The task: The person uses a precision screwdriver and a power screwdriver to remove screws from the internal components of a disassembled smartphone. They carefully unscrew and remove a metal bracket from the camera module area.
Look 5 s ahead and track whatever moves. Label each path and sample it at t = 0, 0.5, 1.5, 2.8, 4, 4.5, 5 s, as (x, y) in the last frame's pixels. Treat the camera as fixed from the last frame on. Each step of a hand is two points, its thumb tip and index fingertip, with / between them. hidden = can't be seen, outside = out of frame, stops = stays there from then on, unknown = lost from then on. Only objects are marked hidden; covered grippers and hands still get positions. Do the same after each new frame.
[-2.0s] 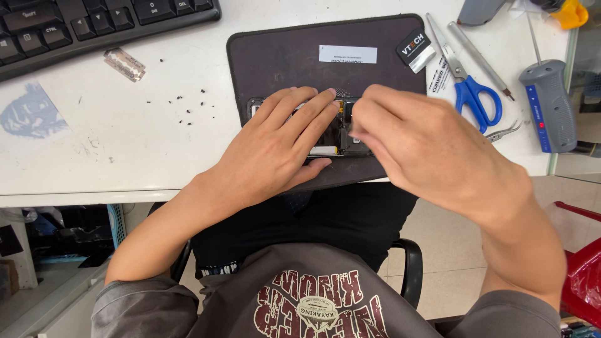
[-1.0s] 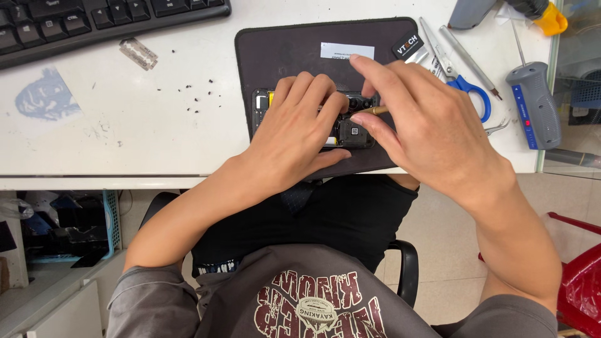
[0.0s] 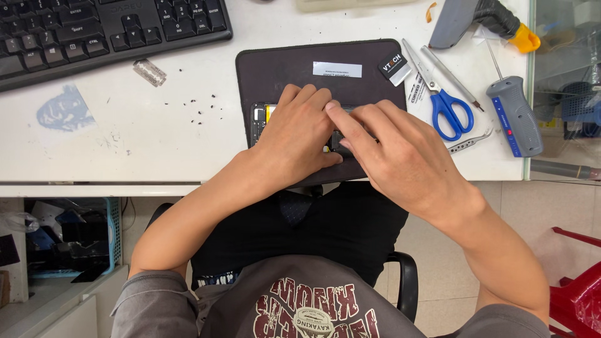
gold precision screwdriver: hidden hidden hidden (409, 138) (398, 129) (385, 133) (371, 137)
left hand: (335, 159)/(331, 122) (336, 158)/(331, 120) (335, 156)/(331, 119) (306, 144)/(321, 137) (318, 133)/(315, 126) (325, 141)/(315, 137) (325, 145)/(313, 141)
right hand: (352, 138)/(332, 104) (360, 140)/(331, 112) (352, 150)/(335, 119) (398, 137)/(428, 104) (387, 127)/(420, 99) (368, 150)/(362, 139) (371, 147)/(350, 95)

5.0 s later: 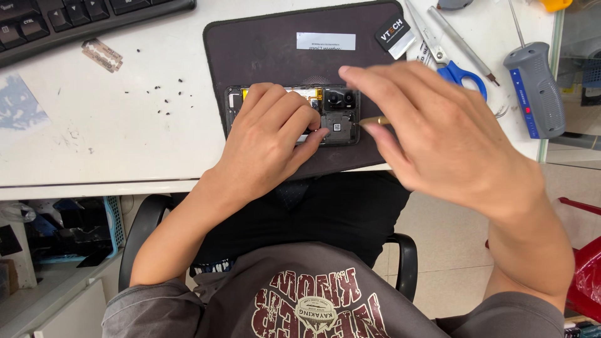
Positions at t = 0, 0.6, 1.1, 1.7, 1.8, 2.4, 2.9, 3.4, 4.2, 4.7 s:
gold precision screwdriver: (377, 121) (387, 114) (391, 111) (379, 102) (377, 101) hidden hidden (426, 67) (400, 83) (405, 83)
left hand: (324, 130)/(310, 127) (335, 124)/(334, 120) (335, 126)/(332, 125) (337, 130)/(338, 121) (337, 129)/(343, 117) (338, 130)/(343, 116) (340, 130)/(342, 116) (350, 120)/(350, 113) (356, 127)/(356, 111) (344, 131)/(353, 118)
right hand: (378, 131)/(351, 69) (373, 123)/(365, 52) (377, 117)/(365, 56) (374, 100)/(361, 46) (374, 106)/(351, 53) (373, 113)/(355, 49) (376, 109)/(363, 37) (406, 74)/(452, 14) (383, 83)/(421, 43) (391, 81)/(432, 38)

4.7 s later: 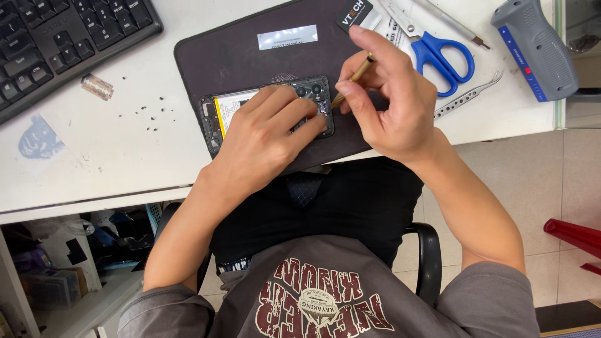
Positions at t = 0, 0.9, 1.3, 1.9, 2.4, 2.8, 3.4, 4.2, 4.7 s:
gold precision screwdriver: (352, 80) (354, 81) (347, 90) (348, 80) (351, 77) (358, 76) (371, 71) (399, 68) (403, 72)
left hand: (311, 134)/(316, 120) (313, 128)/(320, 118) (313, 128)/(321, 119) (311, 127)/(321, 117) (312, 127)/(321, 116) (311, 130)/(321, 118) (320, 122)/(317, 115) (331, 84)/(327, 75) unknown
right hand: (343, 79)/(362, 33) (331, 92)/(349, 50) (325, 103)/(334, 60) (333, 95)/(338, 46) (341, 82)/(349, 32) (353, 84)/(363, 27) (372, 73)/(390, 18) (400, 71)/(430, 15) (405, 76)/(433, 21)

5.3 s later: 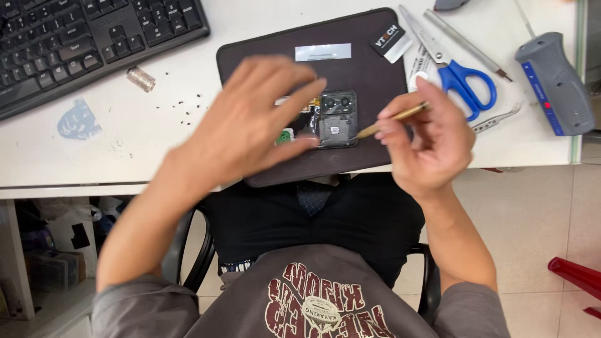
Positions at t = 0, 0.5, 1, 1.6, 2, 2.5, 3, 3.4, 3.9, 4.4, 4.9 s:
gold precision screwdriver: (388, 122) (350, 131) (340, 134) (326, 137) (317, 140) hidden hidden hidden hidden hidden (421, 134)
left hand: (311, 135)/(318, 76) (297, 158)/(291, 99) (300, 157)/(289, 97) (298, 154)/(287, 98) (317, 161)/(312, 129) (319, 147)/(317, 137) (326, 149)/(323, 133) (333, 154)/(320, 137) (332, 155)/(319, 136) (327, 158)/(319, 137) (325, 165)/(322, 141)
right hand: (385, 115)/(421, 74) (338, 133)/(357, 102) (330, 154)/(314, 143) (319, 156)/(274, 105) (320, 152)/(289, 101) (318, 156)/(289, 112) (332, 154)/(283, 126) (321, 157)/(280, 128) (329, 159)/(288, 137) (339, 160)/(299, 137) (412, 131)/(457, 89)

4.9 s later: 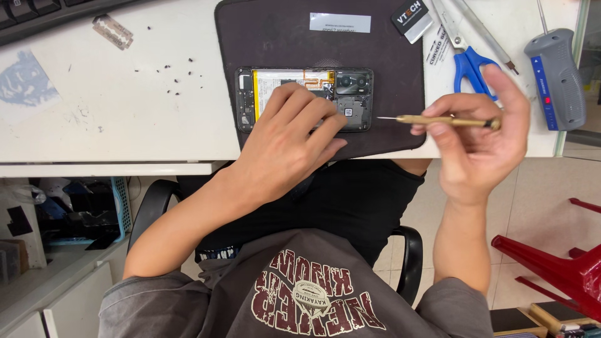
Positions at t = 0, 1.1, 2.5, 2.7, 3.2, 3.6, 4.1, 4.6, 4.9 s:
gold precision screwdriver: (439, 120) (403, 135) (354, 129) (354, 129) (373, 123) (370, 122) (367, 114) (372, 108) (377, 107)
left hand: (339, 146)/(342, 120) (308, 111)/(297, 106) (309, 120)/(298, 113) (310, 125)/(301, 117) (330, 136)/(327, 127) (337, 138)/(331, 127) (341, 141)/(333, 128) (342, 140)/(336, 126) (337, 136)/(336, 127)
right hand: (431, 116)/(484, 75) (387, 139)/(434, 115) (351, 142)/(334, 85) (356, 136)/(338, 88) (369, 137)/(355, 72) (373, 129)/(351, 74) (366, 126)/(352, 70) (359, 115)/(349, 66) (367, 118)/(347, 62)

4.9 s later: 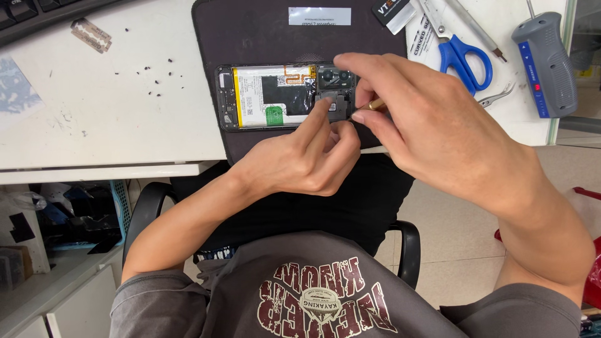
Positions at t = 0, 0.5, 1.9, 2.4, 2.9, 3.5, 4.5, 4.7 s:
gold precision screwdriver: (373, 105) (434, 99) (463, 91) (465, 93) (494, 87) (303, 63) (289, 58) (291, 57)
right hand: (363, 116)/(340, 60) (417, 105)/(438, 35) (450, 94)/(486, 40) (452, 95)/(485, 39) (482, 78)/(535, 33) (291, 74)/(294, 14) (283, 72)/(278, 19) (284, 71)/(279, 15)

